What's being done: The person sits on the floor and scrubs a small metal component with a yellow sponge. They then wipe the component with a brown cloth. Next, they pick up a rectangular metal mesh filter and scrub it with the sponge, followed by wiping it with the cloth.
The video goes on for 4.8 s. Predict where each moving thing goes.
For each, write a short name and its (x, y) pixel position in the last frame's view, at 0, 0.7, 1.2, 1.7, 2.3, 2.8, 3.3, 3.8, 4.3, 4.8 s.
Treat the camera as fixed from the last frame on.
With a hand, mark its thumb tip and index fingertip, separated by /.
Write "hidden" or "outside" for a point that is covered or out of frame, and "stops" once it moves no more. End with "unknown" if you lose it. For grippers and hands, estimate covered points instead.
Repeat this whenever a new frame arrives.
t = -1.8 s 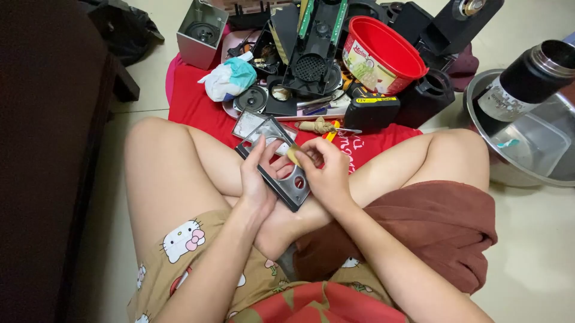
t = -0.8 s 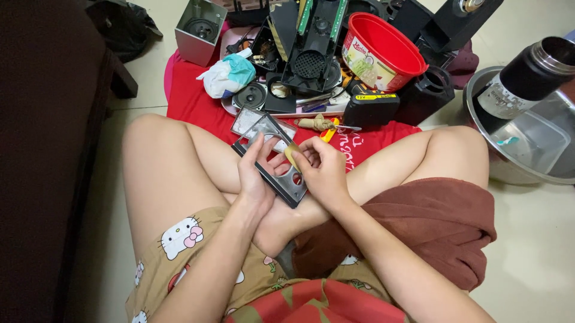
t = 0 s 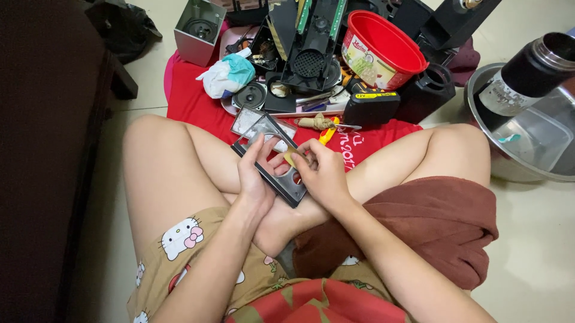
rectangular metal faceplate with round holes: (272, 161) (273, 161) (273, 161) (272, 161) (271, 161) (271, 162) (270, 161) (273, 153) (277, 154) (284, 152)
small yellow and dark scrubbing pad: (290, 158) (286, 164) (287, 165) (283, 167) (289, 164) (287, 161) (285, 159) (290, 165) (300, 160) hidden
left hand: (257, 135)/(279, 135) (258, 137)/(280, 137) (258, 138)/(278, 139) (254, 135)/(276, 134) (255, 136)/(276, 136) (252, 138)/(271, 138) (255, 136)/(279, 136) (228, 135)/(276, 128) (212, 138)/(279, 133) (244, 134)/(278, 134)
right hand: (294, 158)/(296, 156) (290, 164)/(292, 159) (289, 164)/(293, 160) (288, 166)/(291, 162) (289, 168)/(288, 158) (283, 173)/(278, 163) (293, 171)/(278, 176) (287, 187)/(282, 169) (293, 167)/(292, 166) (287, 170)/(284, 168)

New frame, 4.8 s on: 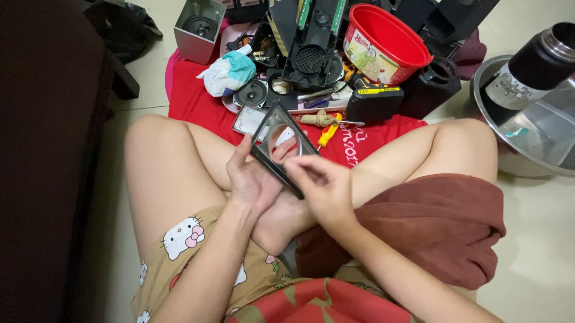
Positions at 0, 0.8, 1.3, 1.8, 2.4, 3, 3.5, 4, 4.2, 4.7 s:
rectangular metal faceplate with round holes: (284, 150) (297, 167) stops
small yellow and dark scrubbing pad: hidden hidden (284, 183) (287, 180) (288, 180) (292, 178) (293, 177) (292, 177) (308, 170) (300, 180)
left hand: (242, 132)/(277, 131) (299, 161)/(299, 153) (271, 136)/(292, 150) (259, 133)/(292, 149) stops
right hand: (287, 168)/(284, 166) (303, 161)/(302, 159) (284, 182)/(273, 180) (291, 182)/(281, 179) (289, 181)/(280, 179) (289, 175)/(280, 173) (290, 175)/(281, 173) (291, 175)/(280, 175) (308, 168)/(300, 167) (299, 179)/(291, 179)

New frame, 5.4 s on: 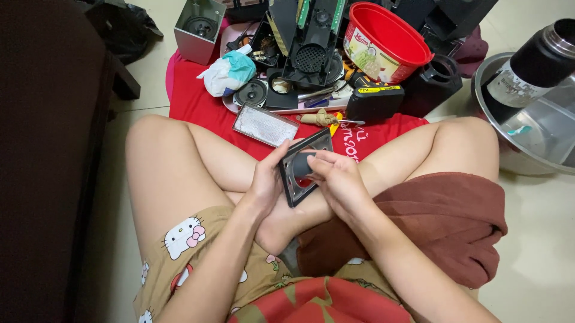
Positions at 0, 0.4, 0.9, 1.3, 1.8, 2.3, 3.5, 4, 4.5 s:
small yellow and dark scrubbing pad: (303, 164) (300, 170) (302, 168) (308, 159) (305, 160) (296, 168) (320, 148) (297, 170) (318, 157)
left hand: (283, 138)/(304, 138) (289, 140)/(304, 141) (288, 141)/(304, 149) (291, 140)/(305, 151) (294, 141)/(302, 151) (288, 144)/(300, 158) (293, 144)/(301, 140) (292, 144)/(300, 141) (308, 161)/(301, 134)
right hand: (309, 158)/(302, 152) (302, 167)/(296, 162) (304, 161)/(299, 161) (319, 150)/(313, 151) (313, 153)/(307, 152) (294, 167)/(290, 168) (330, 142)/(325, 138) (297, 167)/(295, 162) (325, 150)/(321, 148)

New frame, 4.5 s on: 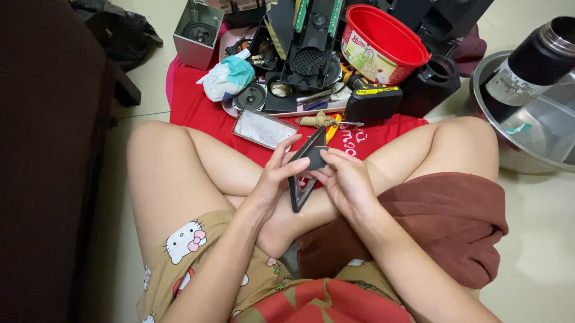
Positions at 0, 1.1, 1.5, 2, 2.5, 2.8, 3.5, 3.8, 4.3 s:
rectangular metal faceplate with round holes: (306, 169) (296, 172) (297, 173) (294, 169) (289, 163) (289, 163) (302, 176) (321, 173) (319, 167)
small yellow and dark scrubbing pad: (316, 158) (292, 177) (310, 145) (312, 146) (348, 147) stops
brown cloth: (424, 225) (424, 225) (424, 225) (424, 225) (424, 225) (444, 213) (430, 202) (447, 205) (433, 202)
left hand: (307, 161)/(300, 135) (289, 146)/(298, 141) (273, 140)/(299, 141) (261, 138)/(292, 141) (240, 140)/(277, 144) (239, 139)/(282, 143) (265, 146)/(302, 144) (270, 148)/(312, 144) (280, 153)/(314, 149)
right hand: (323, 150)/(319, 149) (297, 178)/(295, 176) (320, 147)/(314, 141) (310, 152)/(309, 144) (323, 219)/(317, 193) (368, 217)/(376, 212) (309, 170)/(294, 140) (365, 136)/(356, 117) (300, 178)/(286, 149)

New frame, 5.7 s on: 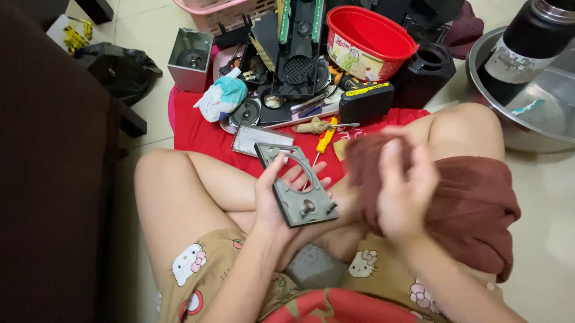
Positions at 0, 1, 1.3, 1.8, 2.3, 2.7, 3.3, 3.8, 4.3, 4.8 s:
rectangular metal faceplate with round holes: (296, 184) (300, 200) (304, 195) (303, 197) (308, 205) (306, 201) (314, 198) (309, 184) (288, 161) (177, 62)
brown cloth: (440, 202) (406, 206) (418, 207) (413, 207) (406, 210) (412, 207) (419, 212) (406, 201) (408, 181) (423, 160)
left hand: (278, 154)/(306, 163) (270, 169)/(293, 148) (264, 170)/(311, 160) (267, 169)/(315, 164) (273, 169)/(316, 166) (280, 168)/(320, 168) (319, 192)/(337, 198) (328, 238)/(329, 217) (292, 195)/(293, 178) (192, 88)/(183, 83)
right hand: (388, 142)/(384, 131) (278, 178)/(272, 150) (302, 158)/(300, 141) (324, 147)/(314, 146) (272, 198)/(273, 153) (279, 170)/(281, 159) (322, 132)/(323, 150) (337, 126)/(333, 142) (372, 112)/(365, 120) (346, 114)/(345, 118)

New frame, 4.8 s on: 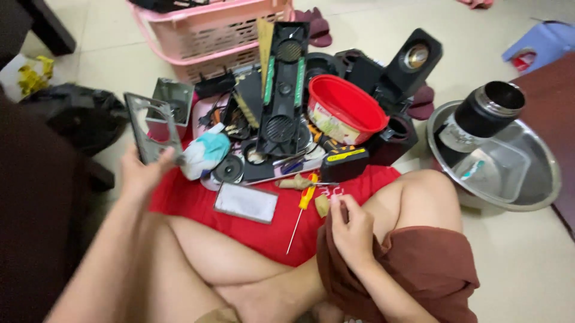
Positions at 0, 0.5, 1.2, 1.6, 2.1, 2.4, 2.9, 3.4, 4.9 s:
rectangular metal faceplate with round holes: (154, 128) (155, 100) (163, 105) (147, 72) (172, 93) (162, 89) (150, 90) (153, 95) (131, 119)
brown cloth: (413, 274) (400, 257) (389, 252) (388, 245) (387, 243) (387, 243) (386, 242) (387, 243) (388, 247)
grey speaker housing box: (171, 106) (171, 106) (171, 106) (171, 106) (155, 99) (150, 98) (138, 103) (138, 101) (145, 101)
left hand: (169, 154)/(158, 148) (143, 101)/(134, 112) (152, 113)/(138, 124) (149, 96)/(126, 82) (156, 114)/(151, 112) (150, 113)/(148, 117) (152, 111)/(143, 122) (153, 118)/(140, 121) (111, 124)/(115, 132)
right hand: (333, 202)/(332, 204) (322, 193)/(323, 201) (311, 194)/(314, 202) (311, 194)/(313, 201) (310, 192)/(312, 199) (309, 193)/(311, 200) stops

